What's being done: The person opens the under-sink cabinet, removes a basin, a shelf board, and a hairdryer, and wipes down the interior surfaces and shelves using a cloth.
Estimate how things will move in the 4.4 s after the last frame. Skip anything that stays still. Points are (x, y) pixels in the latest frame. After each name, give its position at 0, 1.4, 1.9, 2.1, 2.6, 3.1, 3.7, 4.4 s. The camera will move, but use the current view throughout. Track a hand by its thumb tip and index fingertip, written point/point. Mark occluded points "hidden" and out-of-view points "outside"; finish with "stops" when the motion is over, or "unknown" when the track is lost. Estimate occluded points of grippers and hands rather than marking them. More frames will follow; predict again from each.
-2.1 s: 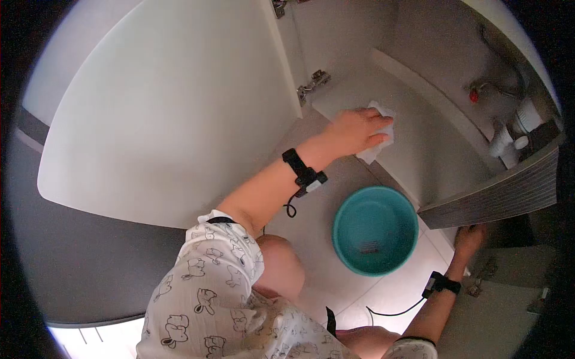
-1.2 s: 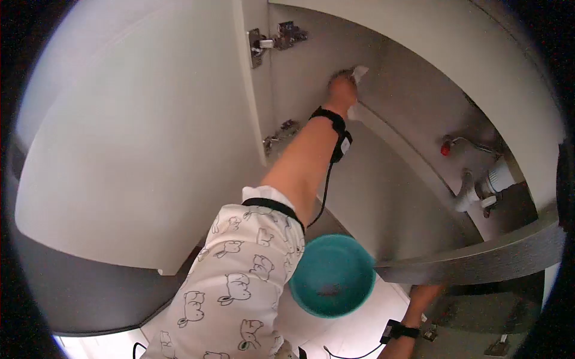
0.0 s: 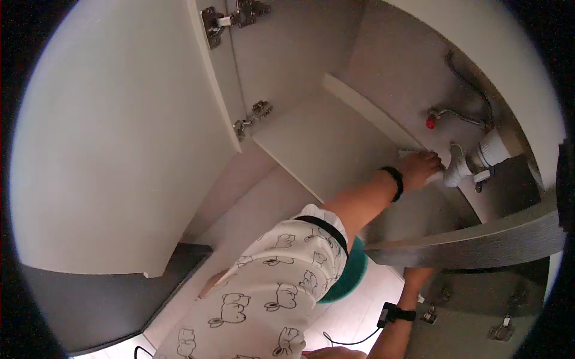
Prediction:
white cloth: (420, 166) (420, 163) (378, 118) (340, 93) (335, 99) (342, 98) (429, 175) (355, 116)
left hand: (433, 171)/(443, 168) (438, 174)/(447, 166) (371, 124)/(384, 105) (334, 100)/(338, 77) (326, 104)/(323, 98) (341, 109)/(338, 107) (421, 193)/(421, 189) (353, 127)/(353, 118)
right hand: (415, 251)/(428, 243) (420, 256)/(429, 250) (420, 255)/(428, 250) (419, 257)/(427, 251) (416, 256)/(425, 250) (417, 251)/(426, 242) (418, 253)/(429, 245) (418, 261)/(425, 256)

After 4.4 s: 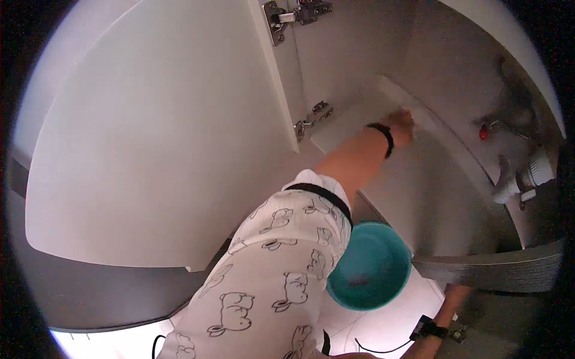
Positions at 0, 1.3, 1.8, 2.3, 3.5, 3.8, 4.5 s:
white cloth: (411, 122) (380, 159) (390, 153) (430, 189) (448, 164) (425, 187) (460, 179)
left hand: (410, 134)/(409, 124) (366, 196)/(368, 179) (386, 175)/(388, 154) (434, 224)/(436, 204) (453, 170)/(456, 164) (387, 156)/(383, 140) (387, 155)/(381, 142)
right hand: (456, 277)/(464, 273) (463, 262)/(475, 255) (467, 263)/(479, 256) (467, 263)/(476, 256) (463, 266)/(476, 258) (451, 240)/(458, 226) (449, 188)/(455, 168)

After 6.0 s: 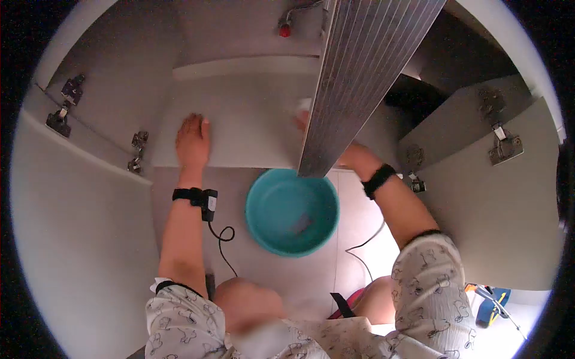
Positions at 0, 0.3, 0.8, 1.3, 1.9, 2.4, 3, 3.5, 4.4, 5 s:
white cloth: (304, 109) (291, 105) (275, 99) (324, 126) (328, 106) (349, 129) (372, 159) (387, 145) (406, 138) (397, 166)
left hand: (204, 121)/(197, 118) (206, 121)/(196, 116) (203, 124)/(192, 121) (215, 129)/(203, 123) (210, 121)/(195, 112) (209, 128)/(197, 121) stops
right hand: (307, 142)/(302, 124) (352, 115)/(353, 100) (278, 125)/(267, 101) (328, 159)/(316, 141) (325, 137)/(316, 116) (356, 129)/(358, 116) (367, 174)/(370, 152) (374, 154)/(377, 138) (399, 153)/(398, 146) (404, 164)/(403, 161)

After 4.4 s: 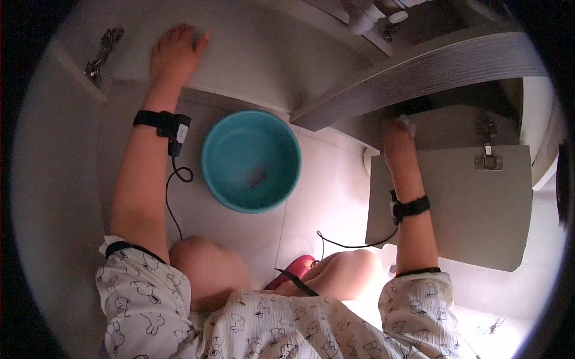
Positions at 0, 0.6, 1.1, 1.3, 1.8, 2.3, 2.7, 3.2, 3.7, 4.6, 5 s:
white cloth: (405, 126) (391, 148) (396, 124) (397, 116) (499, 102) (494, 124) (468, 124) (473, 151) (493, 168) (521, 181) (512, 218)
right hand: (393, 136)/(392, 129) (398, 147)/(396, 144) (379, 145)/(383, 142) (389, 133)/(390, 130) (487, 118)/(488, 101) (482, 133)/(485, 115) (475, 112)/(476, 107) (487, 140)/(486, 125) (501, 153)/(494, 129) (524, 196)/(524, 159) (507, 249)/(508, 220)

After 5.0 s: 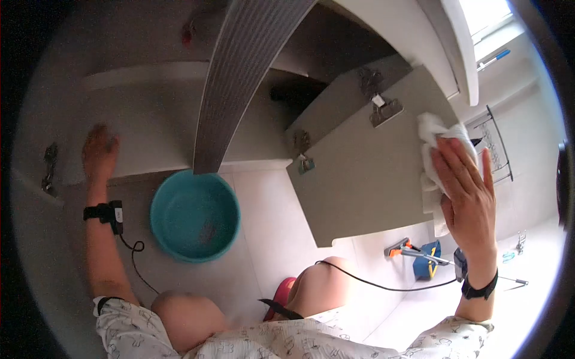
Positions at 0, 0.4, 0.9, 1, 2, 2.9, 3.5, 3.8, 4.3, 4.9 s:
white cloth: (442, 153) (343, 178) (331, 135) (306, 149) (307, 217) (481, 222) (344, 234) (332, 237) (333, 245) (308, 241)
white cabinet door with rounded corner: (377, 166) (377, 166) (377, 166) (377, 166) (377, 166) (377, 166) (377, 166) (362, 186) (355, 188) (359, 192)
left hand: (113, 138)/(101, 124) (115, 137)/(100, 126) (118, 133)/(104, 121) (119, 134)/(106, 122) (123, 135)/(111, 122) (105, 133)/(97, 116) (108, 137)/(98, 121) (109, 145)/(101, 125) (112, 137)/(100, 122) (130, 186)/(131, 170)
right hand: (455, 189)/(436, 158) (340, 212)/(339, 183) (328, 171)/(323, 145) (307, 180)/(303, 155) (322, 242)/(313, 231) (470, 215)/(491, 200) (334, 234)/(337, 230) (325, 236)/(328, 235) (328, 238)/(315, 243) (312, 234)/(305, 233)

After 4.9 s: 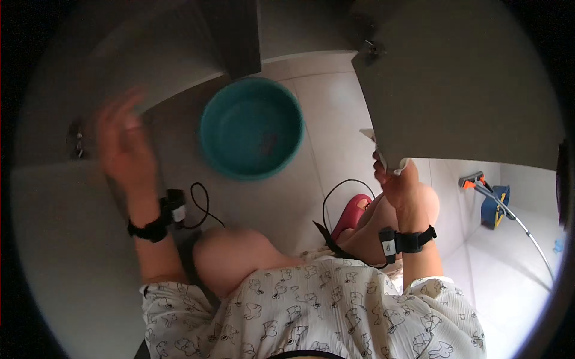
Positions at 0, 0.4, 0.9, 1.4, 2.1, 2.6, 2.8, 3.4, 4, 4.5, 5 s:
white cloth: (386, 157) (333, 157) (433, 90) hidden hidden hidden hidden (549, 123) (532, 122) (440, 143) (332, 122)
white cabinet door with rounded corner: (463, 90) (447, 71) (493, 26) (468, 10) outside outside outside outside outside outside outside
narrow white cabinet door: hidden hidden hidden hidden hidden hidden hidden (534, 99) (525, 89) (502, 104) (502, 104)
left hand: (131, 114)/(134, 96) (382, 104)/(392, 82) (499, 156)/(486, 8) (451, 111)/(437, 65) (401, 77)/(376, 38) (352, 22)/(325, 15) (337, 14)/outside outside outside/(265, 7) (285, 15)/(277, 15) (304, 134)/(306, 111)
right hand: (392, 148)/(383, 146) (340, 154)/(341, 162) (401, 113)/(403, 93) unknown

